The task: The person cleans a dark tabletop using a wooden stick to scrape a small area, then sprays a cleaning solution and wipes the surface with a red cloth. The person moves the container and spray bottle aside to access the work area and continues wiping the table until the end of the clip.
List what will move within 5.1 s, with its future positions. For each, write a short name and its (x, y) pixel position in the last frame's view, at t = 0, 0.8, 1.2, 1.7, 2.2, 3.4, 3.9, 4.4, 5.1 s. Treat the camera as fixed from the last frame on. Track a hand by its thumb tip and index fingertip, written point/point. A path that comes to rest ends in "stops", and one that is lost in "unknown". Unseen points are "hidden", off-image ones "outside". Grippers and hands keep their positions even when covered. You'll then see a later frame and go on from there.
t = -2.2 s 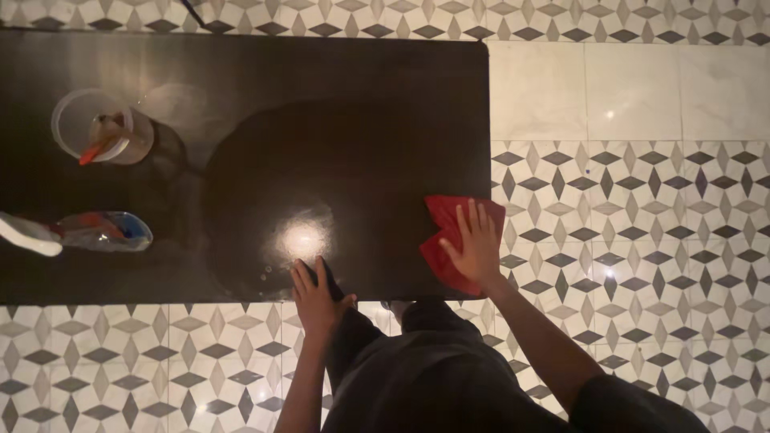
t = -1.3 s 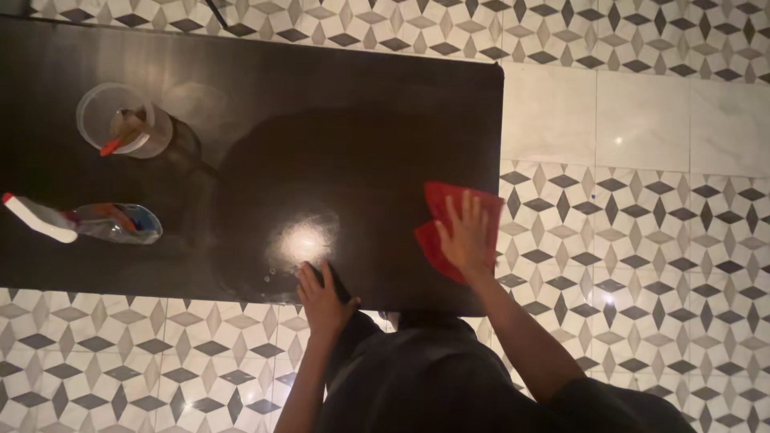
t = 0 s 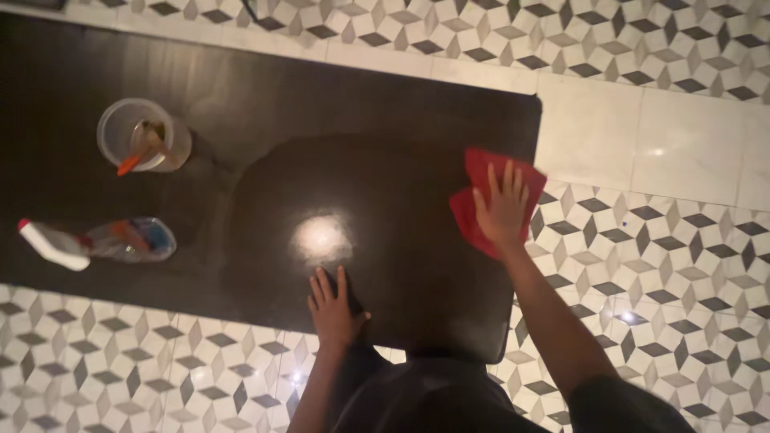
red cloth: (497, 201) (443, 176) (414, 200) (380, 175) (379, 159) (327, 212) (287, 238) (305, 241) (340, 289)
left hand: (369, 317)/(337, 267) (305, 284)/(275, 240) (294, 287)/(267, 239) (298, 289)/(270, 241) (298, 293)/(272, 244) (298, 300)/(272, 253) (296, 331)/(280, 288) (301, 340)/(286, 303) (299, 341)/(277, 306)
right hand: (476, 191)/(492, 164) (418, 168)/(434, 140) (395, 195)/(405, 165) (356, 171)/(366, 141) (355, 154)/(368, 125) (310, 224)/(301, 191) (273, 262)/(257, 230) (284, 255)/(275, 224) (326, 310)/(311, 279)

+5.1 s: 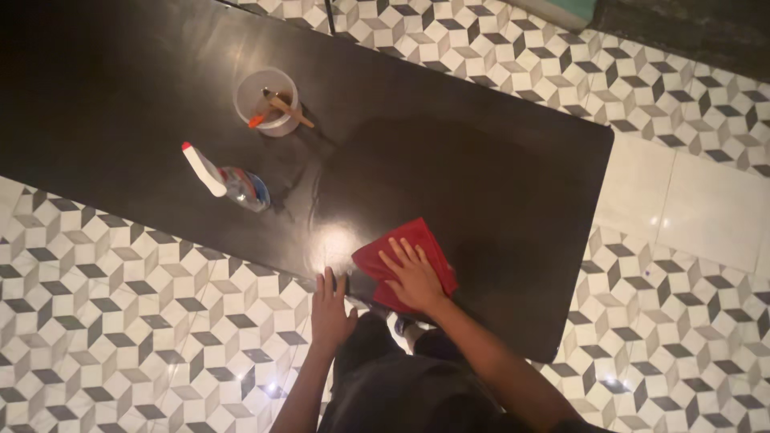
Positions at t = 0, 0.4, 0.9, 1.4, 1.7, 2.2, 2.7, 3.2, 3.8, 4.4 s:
red cloth: (407, 266) (412, 271) (354, 258) (397, 287) (377, 288) (517, 328) (418, 302) (345, 269) (490, 310) (462, 293)
left hand: (354, 310)/(341, 271) (350, 313)/(336, 277) (315, 323)/(300, 290) (316, 304)/(309, 270) (321, 306)/(314, 271) (327, 307)/(318, 268) (313, 300)/(303, 259) (318, 291)/(291, 256) (326, 298)/(312, 259) (319, 301)/(303, 267)
right hand: (388, 284)/(381, 251) (388, 283)/(387, 251) (329, 268)/(332, 237) (371, 294)/(379, 262) (352, 307)/(358, 272) (491, 323)/(517, 305) (391, 315)/(404, 288) (321, 290)/(321, 257) (471, 304)/(494, 286) (438, 287)/(457, 266)

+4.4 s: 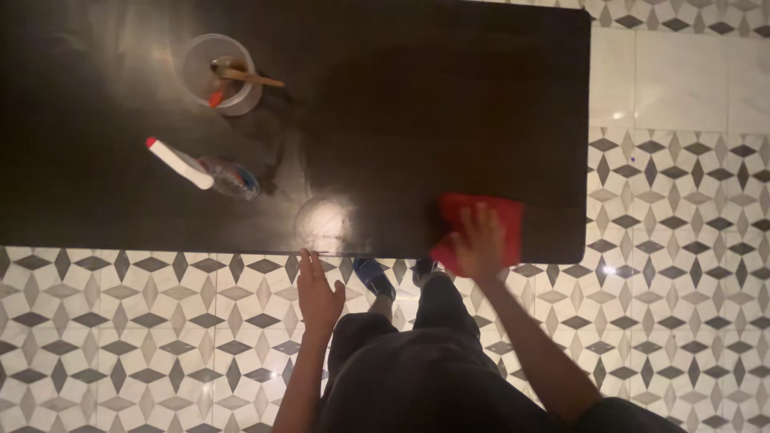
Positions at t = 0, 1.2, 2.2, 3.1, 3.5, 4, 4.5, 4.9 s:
red cloth: (479, 233) (508, 232) (349, 215) (535, 226) (544, 206) (510, 205) (534, 177) (489, 206)
left hand: (339, 282)/(313, 253) (354, 277)/(336, 243) (340, 284)/(319, 244) (384, 261)/(354, 228) (407, 259)/(372, 217) (413, 259)/(381, 215) (409, 260)/(379, 218) (390, 259)/(352, 222)
right hand: (453, 234)/(466, 208) (490, 221)/(508, 199) (323, 228)/(321, 198) (515, 215)/(535, 193) (528, 195)/(546, 172) (486, 204)/(495, 175) (510, 168)/(523, 142) (466, 218)/(464, 187)

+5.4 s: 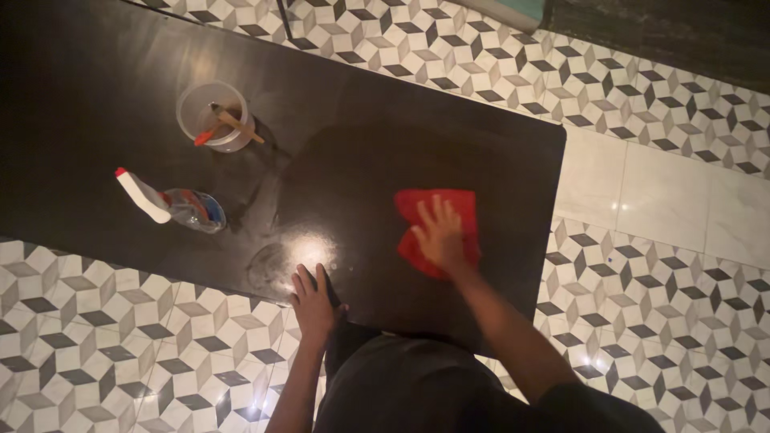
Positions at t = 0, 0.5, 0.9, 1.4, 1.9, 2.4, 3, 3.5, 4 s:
red cloth: (439, 231) (446, 253) (397, 232) (413, 223) (379, 236) (353, 201) (370, 173) (393, 182) (380, 171)
right hand: (414, 228)/(422, 202) (423, 257)/(424, 228) (375, 240)/(375, 211) (391, 228)/(392, 199) (365, 257)/(353, 227) (332, 213)/(328, 184) (347, 180)/(347, 151) (371, 193)/(370, 164) (360, 181)/(359, 153)

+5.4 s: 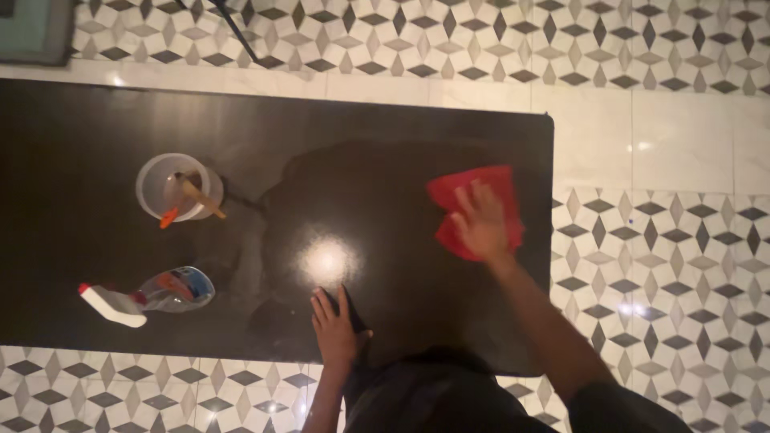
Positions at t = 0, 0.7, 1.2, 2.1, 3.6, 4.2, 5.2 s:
red cloth: (478, 212) (504, 263) (508, 332) (458, 341) (467, 349) (502, 330) (488, 347)
left hand: (372, 333)/(337, 286) (368, 330)/(334, 284) (370, 334)/(335, 289) (370, 356)/(345, 322) (379, 361)/(359, 325) (379, 359)/(357, 322) (387, 365)/(362, 321)
right hand: (454, 216)/(461, 188) (479, 265)/(488, 238) (488, 340)/(495, 311) (426, 363)/(430, 326) (439, 350)/(449, 322) (474, 324)/(489, 299) (462, 348)/(474, 320)

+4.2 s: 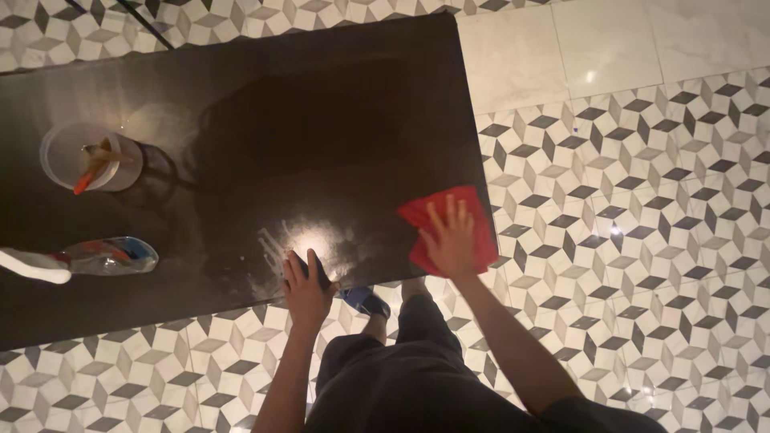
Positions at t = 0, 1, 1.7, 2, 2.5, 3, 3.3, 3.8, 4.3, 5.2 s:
red cloth: (449, 231) (437, 249) (444, 225) (458, 217) (442, 211) (437, 169) (443, 197) (427, 164) (443, 119) (399, 135)
left hand: (338, 285)/(308, 250) (346, 289)/(312, 248) (357, 271)/(319, 231) (357, 264)/(318, 224) (356, 262)/(319, 221) (356, 259)/(319, 217) (357, 246)/(321, 204) stops
right hand: (423, 232)/(431, 204) (414, 256)/(420, 225) (422, 229)/(426, 200) (437, 215)/(441, 186) (423, 223)/(417, 191) (415, 171)/(420, 141) (428, 209)/(426, 176) (404, 173)/(405, 142) (419, 118)/(427, 90) (373, 141)/(376, 112)

